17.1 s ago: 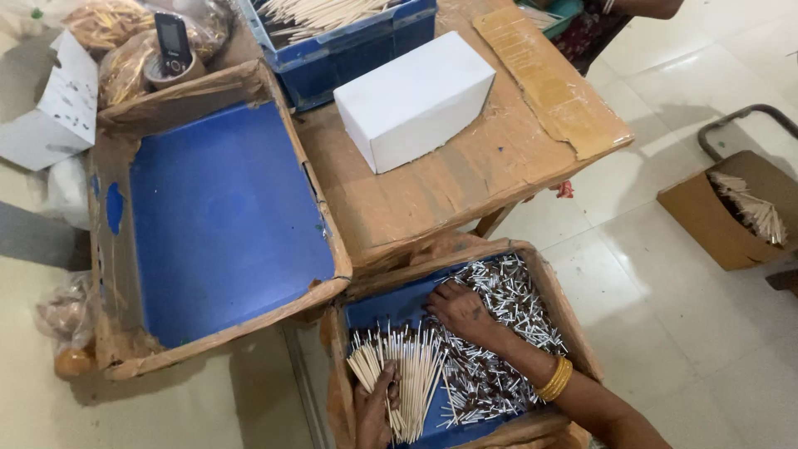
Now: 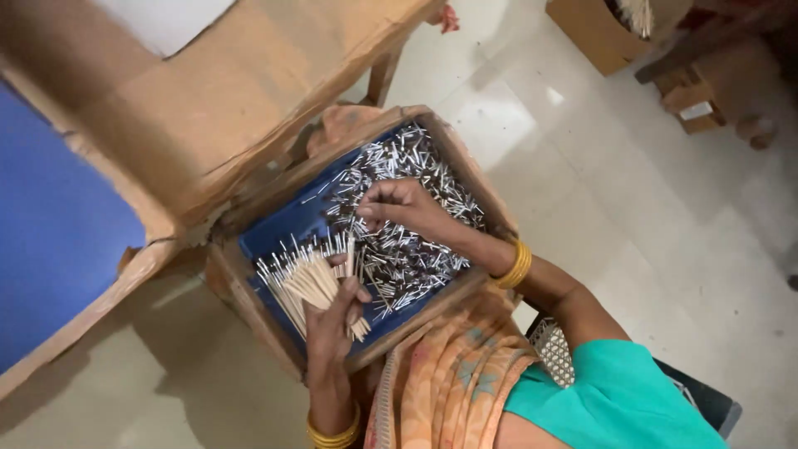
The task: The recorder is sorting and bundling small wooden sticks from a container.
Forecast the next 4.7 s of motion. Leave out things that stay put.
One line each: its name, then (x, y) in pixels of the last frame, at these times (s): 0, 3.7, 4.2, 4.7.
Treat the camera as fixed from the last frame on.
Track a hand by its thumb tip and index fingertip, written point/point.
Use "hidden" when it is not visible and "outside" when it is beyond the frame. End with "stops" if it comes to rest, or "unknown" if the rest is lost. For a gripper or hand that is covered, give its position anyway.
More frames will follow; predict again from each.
right hand: (363, 212)/(359, 215) (314, 253)/(309, 258) (318, 244)/(323, 233) (344, 223)/(337, 218)

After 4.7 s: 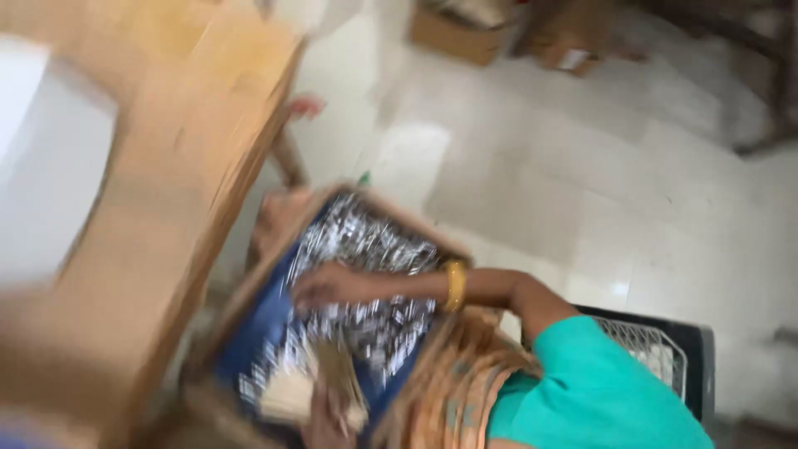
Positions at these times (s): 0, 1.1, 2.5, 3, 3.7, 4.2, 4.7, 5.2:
bundle of wooden sticks: hidden (319, 410) hidden hidden (278, 393) (294, 396) (301, 416) (283, 409)
right hand: (301, 304)/(294, 301) (299, 325)/(285, 315) (300, 319)/(299, 323) (290, 319)/(280, 302) (286, 314)/(268, 304) (288, 314)/(293, 316) (288, 332)/(279, 320) (276, 325)/(280, 329)

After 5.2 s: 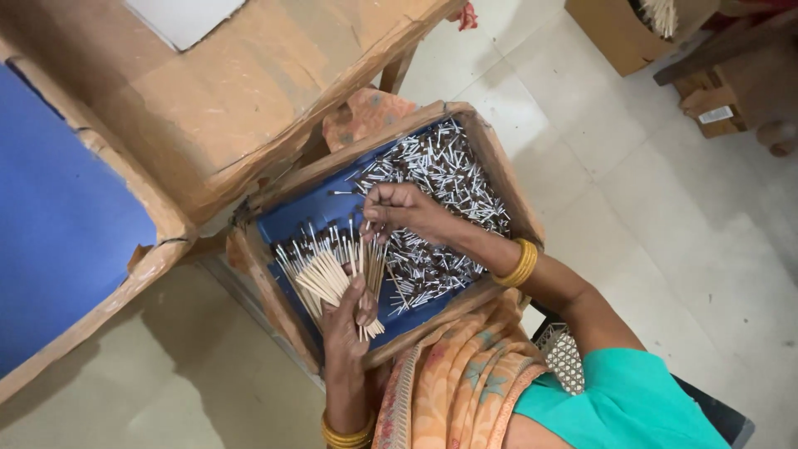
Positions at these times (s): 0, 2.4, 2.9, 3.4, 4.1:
right hand: (371, 210)/(370, 216) (351, 262)/(370, 255) (345, 260)/(360, 253) (341, 270)/(342, 264) (359, 206)/(350, 192)

